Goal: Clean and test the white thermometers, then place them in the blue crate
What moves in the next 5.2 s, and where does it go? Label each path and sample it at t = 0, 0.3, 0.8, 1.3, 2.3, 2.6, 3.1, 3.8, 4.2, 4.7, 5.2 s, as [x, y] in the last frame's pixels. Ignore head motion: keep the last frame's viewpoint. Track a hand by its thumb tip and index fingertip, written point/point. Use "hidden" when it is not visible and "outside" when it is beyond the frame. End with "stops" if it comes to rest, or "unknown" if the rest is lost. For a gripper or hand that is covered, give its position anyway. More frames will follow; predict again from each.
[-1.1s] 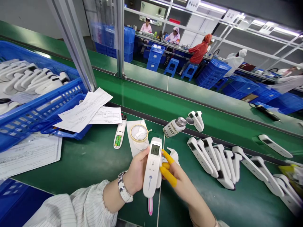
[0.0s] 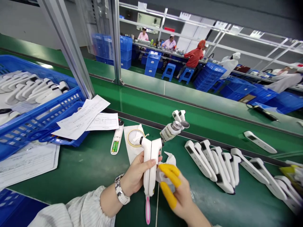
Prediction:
white thermometer: [147, 166] [148, 168] [147, 168] [149, 169] [152, 168] [152, 167] [153, 167] [150, 160] [153, 162] [155, 165] [155, 165]
white thermometer: [154, 166] [156, 168] [154, 168] [156, 171] [160, 169] [164, 169] [164, 166] [163, 164] [166, 163] [164, 164] [167, 162]
white thermometer: [178, 117] [178, 117] [172, 120] [181, 154] stops
white thermometer: [183, 117] [183, 117] [178, 119] [187, 151] stops
left hand: [157, 160]/[157, 150] [158, 166]/[158, 154] [157, 162]/[157, 152] [157, 160]/[157, 154] [153, 155]/[155, 147] [157, 159]/[155, 148] [154, 158]/[157, 149] [150, 152]/[150, 142] [150, 152]/[154, 145] [154, 156]/[156, 149] [152, 153]/[156, 152]
right hand: [166, 181]/[163, 168] [188, 116]/[190, 113] [179, 130]/[180, 127] [174, 167]/[171, 158] [160, 181]/[155, 165] [160, 181]/[155, 169] [164, 172]/[157, 163] [163, 174]/[159, 166] [172, 170]/[167, 159] [172, 177]/[165, 157] [174, 178]/[167, 157]

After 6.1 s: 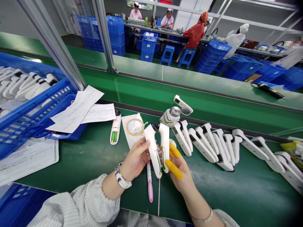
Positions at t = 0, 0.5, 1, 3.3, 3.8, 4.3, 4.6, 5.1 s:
white thermometer: [154, 151] [153, 150] [164, 155] hidden hidden hidden hidden hidden
white thermometer: [165, 148] [165, 149] [171, 161] hidden hidden hidden hidden hidden
white thermometer: [182, 139] [182, 139] [182, 139] [182, 139] [182, 139] [180, 141] [180, 150] [162, 153]
white thermometer: [183, 104] [183, 104] [183, 104] [138, 94] [140, 142] [148, 153] [149, 153] [151, 155]
left hand: [151, 140]/[154, 137] [151, 143]/[151, 136] [171, 183]/[183, 189] unknown
right hand: [167, 160]/[166, 143] [166, 160]/[162, 146] [167, 156]/[161, 154] [136, 96]/[136, 95] [170, 149]/[163, 144] [178, 146]/[178, 139] [177, 152]/[177, 137] [161, 161]/[160, 144]

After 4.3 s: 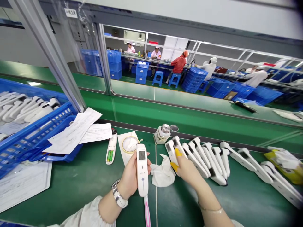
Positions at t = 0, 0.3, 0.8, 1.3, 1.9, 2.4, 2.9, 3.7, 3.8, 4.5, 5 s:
white thermometer: [173, 156] [172, 164] [156, 169] [155, 169] [154, 169] [155, 169] [150, 166] [158, 173] [157, 173] [157, 169] [157, 170]
white thermometer: [142, 170] [144, 171] [146, 173] [145, 172] [145, 173] [146, 173] [144, 167] [148, 173] [145, 173] [146, 171] [147, 171]
left hand: [139, 150]/[149, 154] [138, 151]/[149, 152] [140, 153]/[151, 153] [139, 153]/[150, 153] [141, 153]/[152, 153] [141, 153]/[151, 153] [146, 158]/[146, 148] [153, 166]/[148, 152] [151, 163]/[148, 152] stops
right hand: [172, 162]/[171, 154] [169, 168]/[169, 152] [155, 177]/[154, 161] [157, 178]/[154, 159] [159, 176]/[156, 158] [154, 179]/[151, 163] [154, 183]/[151, 165] [154, 178]/[151, 163] [155, 177]/[151, 163] [158, 169]/[153, 161] [159, 171]/[154, 161]

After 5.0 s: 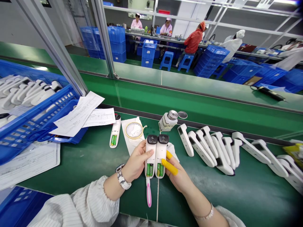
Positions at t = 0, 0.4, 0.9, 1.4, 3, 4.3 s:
white thermometer: [161, 156] [159, 156] [167, 158] [164, 152] [179, 189] hidden
white thermometer: [151, 156] [147, 152] [148, 154] [152, 151] [167, 159] hidden
left hand: [154, 148]/[153, 138] [148, 142]/[148, 135] [144, 140]/[149, 138] [154, 149]/[151, 136] [160, 179]/[181, 178] [163, 183]/[167, 174]
right hand: [163, 158]/[158, 148] [164, 155]/[159, 148] [169, 156]/[165, 147] [163, 161]/[163, 144] [179, 166]/[173, 166] outside

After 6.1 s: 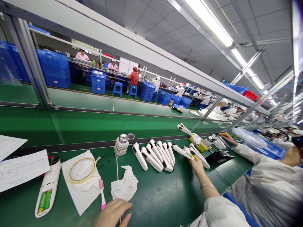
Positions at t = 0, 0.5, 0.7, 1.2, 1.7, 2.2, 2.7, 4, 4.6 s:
white thermometer: [180, 151] [180, 151] [181, 150] [131, 168] [88, 192] [92, 194] [91, 195] [93, 193] [97, 189]
white thermometer: hidden [189, 155] [187, 152] [145, 164] [105, 178] [103, 183] [104, 184] [104, 186] [103, 181]

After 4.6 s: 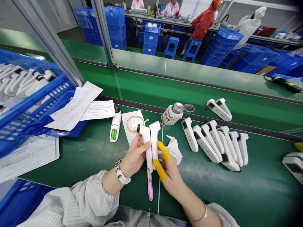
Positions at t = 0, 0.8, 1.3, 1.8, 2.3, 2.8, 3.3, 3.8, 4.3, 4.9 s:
white thermometer: [148, 148] [146, 153] [146, 157] [148, 157] [146, 154] [149, 155] [148, 152] [149, 152] stops
white thermometer: [155, 145] [152, 152] [153, 157] [156, 157] [154, 154] [159, 154] [159, 151] [160, 152] stops
white thermometer: [218, 110] [205, 104] [240, 119] [255, 156] stops
white thermometer: [224, 108] [214, 99] [249, 118] [267, 157] stops
left hand: [152, 141]/[150, 131] [152, 140]/[154, 135] [152, 141]/[155, 138] [154, 143]/[156, 139] [150, 139]/[153, 135] [155, 145]/[152, 137] [153, 142]/[153, 134] [153, 143]/[154, 136] [153, 143]/[155, 137] [156, 145]/[156, 138]
right hand: [155, 162]/[155, 144] [206, 108]/[208, 104] [242, 126]/[245, 127] [255, 153]/[257, 151] [155, 156]/[149, 153] [157, 155]/[152, 150] [165, 150]/[157, 145] [168, 148]/[158, 145] [166, 150]/[158, 147] [159, 157]/[156, 143]

